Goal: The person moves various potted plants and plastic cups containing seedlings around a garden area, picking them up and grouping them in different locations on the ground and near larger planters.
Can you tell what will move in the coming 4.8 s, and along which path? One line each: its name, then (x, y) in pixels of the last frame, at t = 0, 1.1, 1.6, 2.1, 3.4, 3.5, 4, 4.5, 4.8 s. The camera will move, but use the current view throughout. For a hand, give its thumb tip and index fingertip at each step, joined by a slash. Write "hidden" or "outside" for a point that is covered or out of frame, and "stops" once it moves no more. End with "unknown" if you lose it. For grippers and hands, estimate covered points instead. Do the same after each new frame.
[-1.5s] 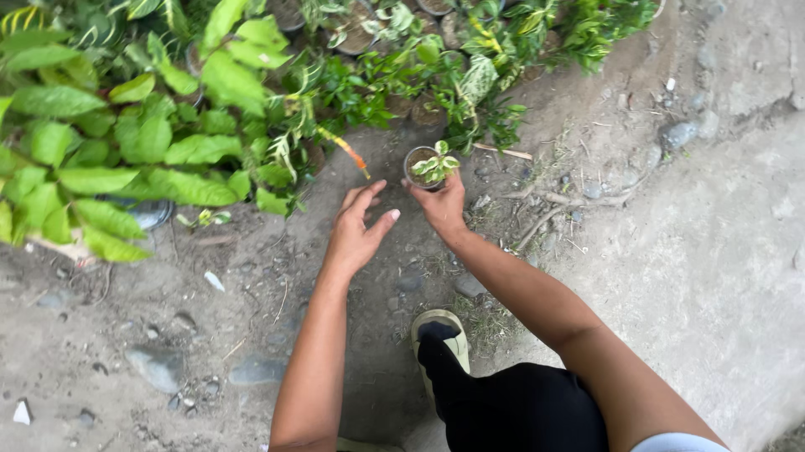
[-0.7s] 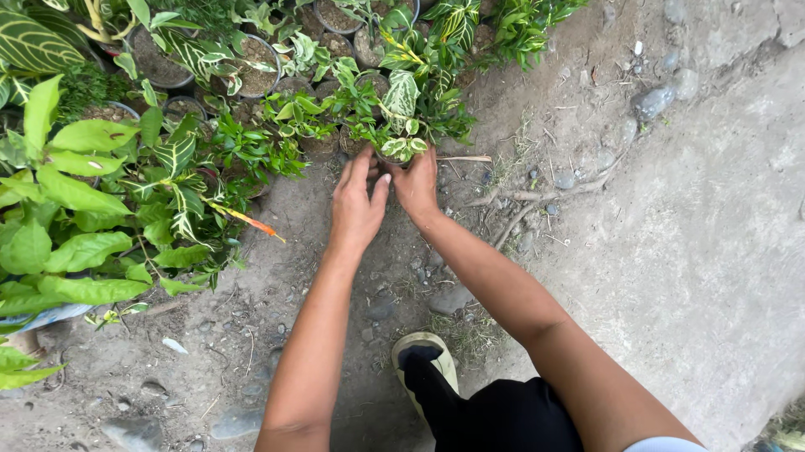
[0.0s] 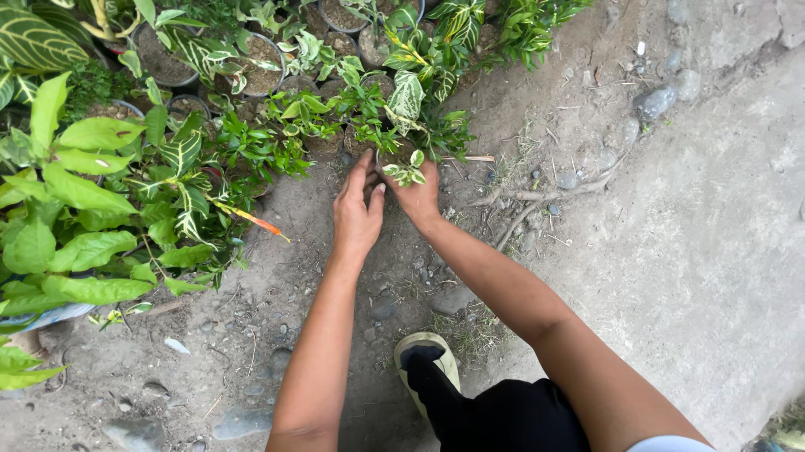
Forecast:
clear cup with small round-leaved variegated seedling: (400, 168) (688, 294) outside outside outside outside hidden hidden hidden
left hand: (379, 188)/(366, 152) (554, 322)/(532, 254) outside outside outside unknown
right hand: (382, 171)/(397, 154) (572, 315)/(618, 255) (783, 73)/outside outside outside outside unknown

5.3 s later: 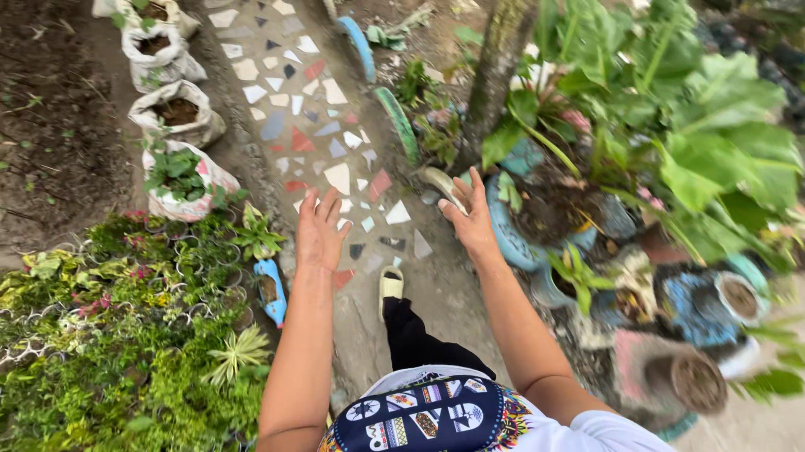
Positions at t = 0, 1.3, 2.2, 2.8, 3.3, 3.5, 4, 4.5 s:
left hand: (309, 198)/(316, 189) outside outside outside outside outside outside outside
right hand: (445, 206)/(471, 172) outside outside outside outside outside outside outside

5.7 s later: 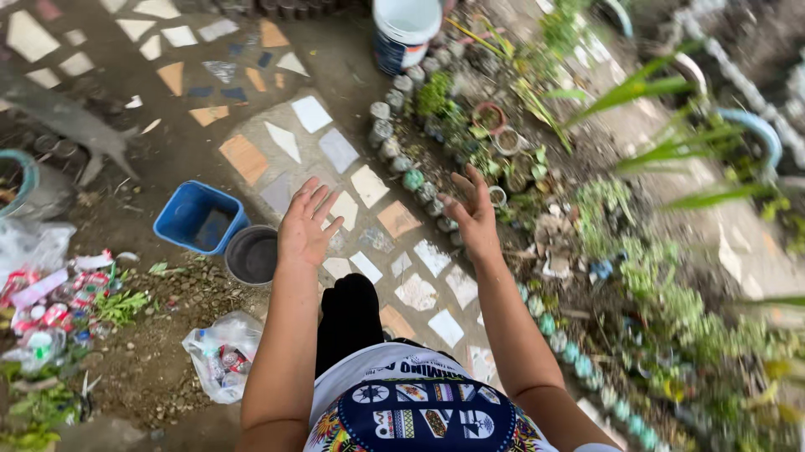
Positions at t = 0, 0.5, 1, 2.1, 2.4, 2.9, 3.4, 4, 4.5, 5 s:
clear cup with dark-stemmed variegated cutting: hidden hidden hidden outside outside (213, 6) (208, 6) outside outside outside
left hand: (304, 194)/(313, 179) (230, 57)/(226, 52) outside outside outside (192, 3)/outside (185, 8)/outside outside outside outside
right hand: (448, 198)/(469, 166) (362, 55)/(370, 22) outside outside outside (205, 14)/(223, 5) (199, 10)/(215, 2) outside outside outside

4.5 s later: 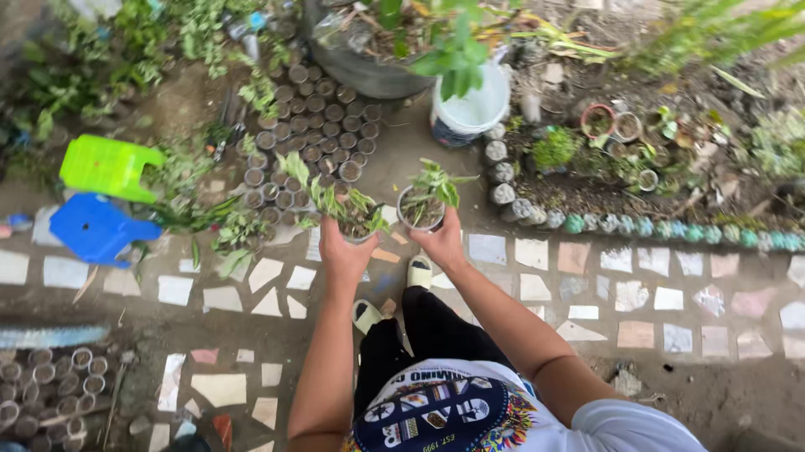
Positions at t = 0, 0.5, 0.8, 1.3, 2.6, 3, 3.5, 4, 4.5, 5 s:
clear cup with long leafy variegated cutting: (356, 221) (536, 110) (612, 39) outside outside outside outside outside outside outside
clear cup with dark-stemmed variegated cutting: (421, 207) (620, 123) (690, 54) outside outside outside outside outside outside outside
left hand: (377, 228)/(341, 199) (546, 128)/(527, 78) (614, 62)/(602, 11) outside outside outside outside outside outside outside
right hand: (407, 228)/(425, 197) (592, 143)/(621, 112) (660, 74)/(691, 42) outside outside outside outside outside outside outside

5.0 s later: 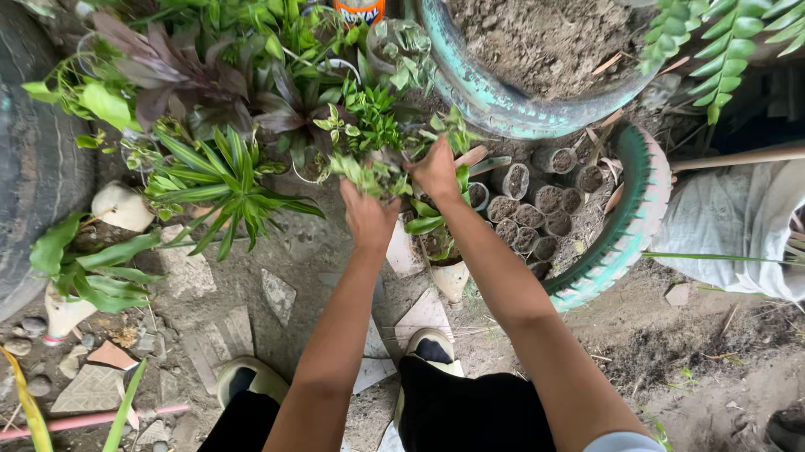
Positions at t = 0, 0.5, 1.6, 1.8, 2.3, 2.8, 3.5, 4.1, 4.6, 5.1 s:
clear cup with long leafy variegated cutting: (379, 186) (378, 168) (379, 164) (381, 164) (380, 163) (387, 165) (383, 165) (381, 165) (359, 158) (359, 158)
clear cup with dark-stemmed variegated cutting: (424, 151) (415, 128) (413, 118) (413, 117) (416, 117) (415, 117) (411, 129) (413, 129) (362, 81) (362, 81)
left hand: (398, 205)/(370, 166) (396, 187)/(359, 157) (382, 190)/(362, 168) (383, 192)/(370, 168) (379, 189)/(368, 169) (382, 188)/(373, 170) (378, 189)/(371, 173) (376, 195)/(369, 173) (345, 204)/(343, 195) outside
right hand: (403, 166)/(441, 135) (407, 147)/(420, 106) (414, 137)/(424, 101) (408, 144)/(432, 92) (421, 143)/(446, 102) (406, 141)/(428, 97) (407, 157)/(418, 122) (409, 154)/(429, 110) (466, 148)/(486, 108) (386, 213)/(402, 76)

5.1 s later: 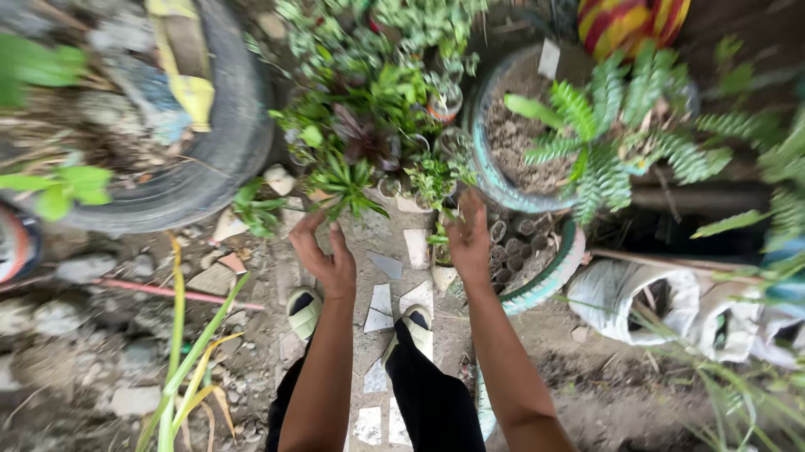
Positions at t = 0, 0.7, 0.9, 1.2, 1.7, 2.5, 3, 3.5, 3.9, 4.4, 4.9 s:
left hand: (333, 224)/(323, 216) outside outside unknown
right hand: (454, 229)/(472, 193) outside unknown

